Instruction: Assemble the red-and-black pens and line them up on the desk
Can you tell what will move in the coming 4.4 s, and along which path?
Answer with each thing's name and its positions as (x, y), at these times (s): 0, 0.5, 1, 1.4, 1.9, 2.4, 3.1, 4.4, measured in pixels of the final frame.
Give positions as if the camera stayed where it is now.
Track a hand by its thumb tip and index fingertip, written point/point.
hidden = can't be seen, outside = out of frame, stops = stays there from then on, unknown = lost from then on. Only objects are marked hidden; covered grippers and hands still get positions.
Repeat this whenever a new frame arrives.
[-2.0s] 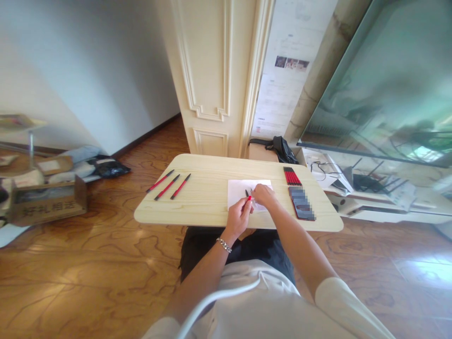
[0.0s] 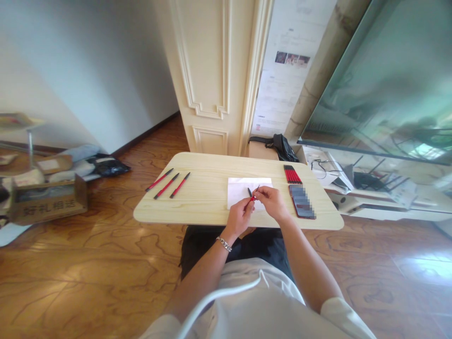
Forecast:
thin pen refill: (256, 190) (254, 189) (247, 186) (247, 186) (247, 187) (250, 186) stops
right hand: (255, 193)/(254, 197) (256, 192)/(254, 194) (253, 192)/(251, 193) (250, 193)/(250, 192) (249, 191)/(249, 191) (255, 184)/(252, 181) (255, 180)/(253, 182) (253, 191)/(250, 194)

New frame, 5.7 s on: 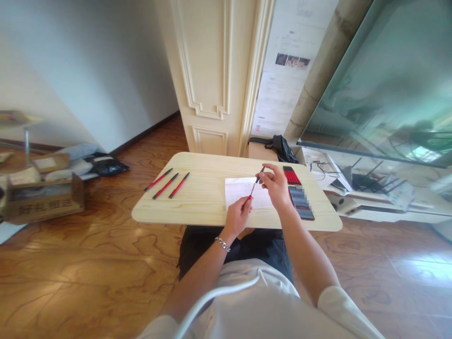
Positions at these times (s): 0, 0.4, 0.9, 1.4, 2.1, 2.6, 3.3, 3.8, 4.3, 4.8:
black pen grip tip: (260, 175) (260, 175) (260, 175) (260, 175) (260, 175) (254, 188) (254, 192) stops
right hand: (262, 174)/(263, 166) (261, 175)/(262, 166) (261, 175)/(263, 166) (261, 175)/(263, 167) (261, 175)/(263, 167) (254, 188)/(254, 180) (257, 186)/(256, 183) (255, 187)/(258, 192) (257, 188)/(257, 191) (260, 188)/(255, 187)

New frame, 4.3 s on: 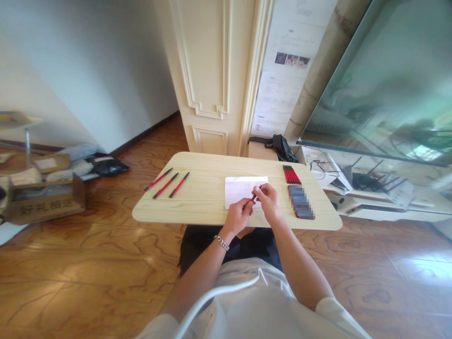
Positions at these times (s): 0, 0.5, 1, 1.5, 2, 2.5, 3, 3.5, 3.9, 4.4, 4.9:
red-and-black pen (barrel): (252, 200) (252, 198) (252, 199) (252, 199) (254, 200) (243, 197) (269, 190) (275, 198) (275, 198) (272, 193) (267, 191)
black pen grip tip: (255, 194) (255, 193) (256, 194) (255, 194) (257, 196) (229, 189) (255, 193) (264, 205) (264, 206) (263, 198) (250, 193)
left hand: (253, 202)/(256, 205) (253, 202)/(256, 204) (253, 202)/(256, 204) (253, 202)/(256, 204) (254, 203)/(257, 205) (245, 196)/(245, 195) (249, 202)/(251, 197) (240, 204)/(245, 201) (242, 206)/(247, 204) stops
right hand: (257, 187)/(257, 190) (260, 187)/(255, 187) (258, 189)/(257, 188) (258, 189)/(256, 191) (258, 189)/(256, 192) (262, 194)/(258, 193) (287, 183)/(276, 187) (287, 185)/(282, 192) (286, 186)/(283, 191) (285, 177)/(278, 184) (256, 188)/(259, 193)

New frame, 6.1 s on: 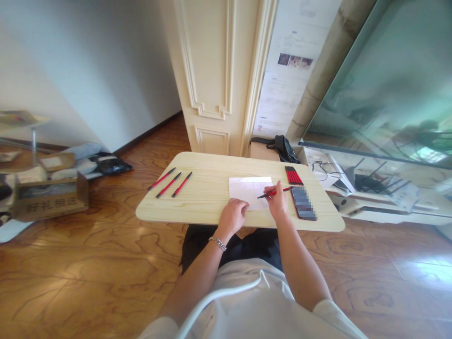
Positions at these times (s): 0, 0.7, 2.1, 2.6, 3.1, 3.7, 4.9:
red-and-black pen (barrel): (275, 192) (281, 192) (272, 183) (282, 179) (284, 178) (287, 174) (287, 176)
black pen grip tip: (262, 196) (267, 203) (263, 170) (277, 171) (280, 169) (285, 168) hidden
left hand: (245, 207)/(250, 208) (243, 207)/(249, 207) (258, 189)/(257, 185) (252, 203)/(253, 200) (252, 203)/(254, 201) (252, 204)/(254, 201) (181, 191)/(181, 192)
right hand: (278, 181)/(271, 189) (293, 180)/(282, 189) (279, 192)/(277, 189) (284, 182)/(283, 182) (288, 181)/(287, 180) (289, 179)/(290, 179) (259, 200)/(257, 199)

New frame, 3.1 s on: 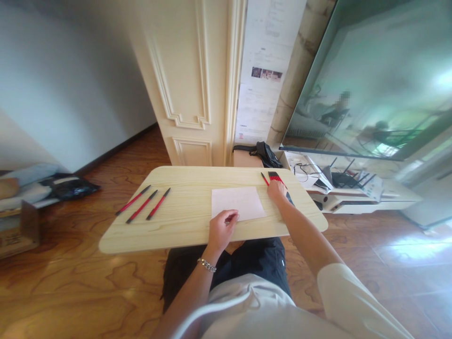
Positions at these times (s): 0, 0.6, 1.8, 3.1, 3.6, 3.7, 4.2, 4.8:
red-and-black pen (barrel): (158, 205) (158, 205) (156, 207) (240, 209) (235, 212) (235, 212) (235, 211) (237, 214)
black pen grip tip: (167, 192) (167, 192) (165, 195) (242, 199) (240, 201) (240, 201) (240, 199) (238, 196)
left hand: (238, 216)/(239, 213) (238, 216)/(239, 213) (157, 212)/(158, 214) (240, 216)/(236, 222) (227, 214)/(229, 216) (228, 213)/(229, 214) (230, 216)/(232, 217) (233, 212)/(234, 213)
right hand: (272, 187)/(271, 186) (273, 185)/(274, 185) (245, 210)/(244, 210) (248, 208)/(245, 209) (254, 205)/(251, 205) (254, 204)/(251, 204) (235, 201)/(242, 203) (238, 200)/(236, 207)

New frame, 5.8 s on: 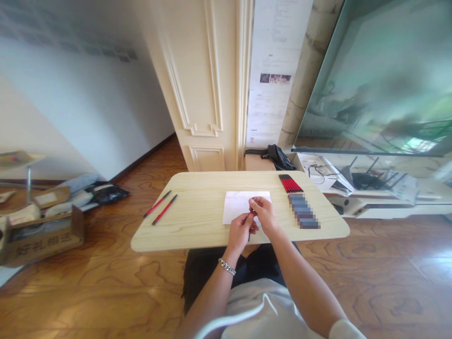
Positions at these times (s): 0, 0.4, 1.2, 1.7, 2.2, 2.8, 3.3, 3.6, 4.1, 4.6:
thin pen refill: hidden hidden hidden hidden (246, 204) hidden hidden hidden (251, 201) (257, 214)
left hand: (254, 214)/(258, 218) (254, 215)/(257, 215) (254, 215)/(256, 214) (253, 216)/(255, 211) (248, 214)/(250, 211) stops
right hand: (253, 199)/(250, 202) (253, 201)/(251, 203) (252, 202)/(251, 202) (254, 200)/(252, 197) (250, 198)/(251, 195) (250, 197)/(248, 202) (253, 199)/(255, 205) (252, 207)/(255, 211) (253, 194)/(252, 198) (254, 205)/(255, 205)

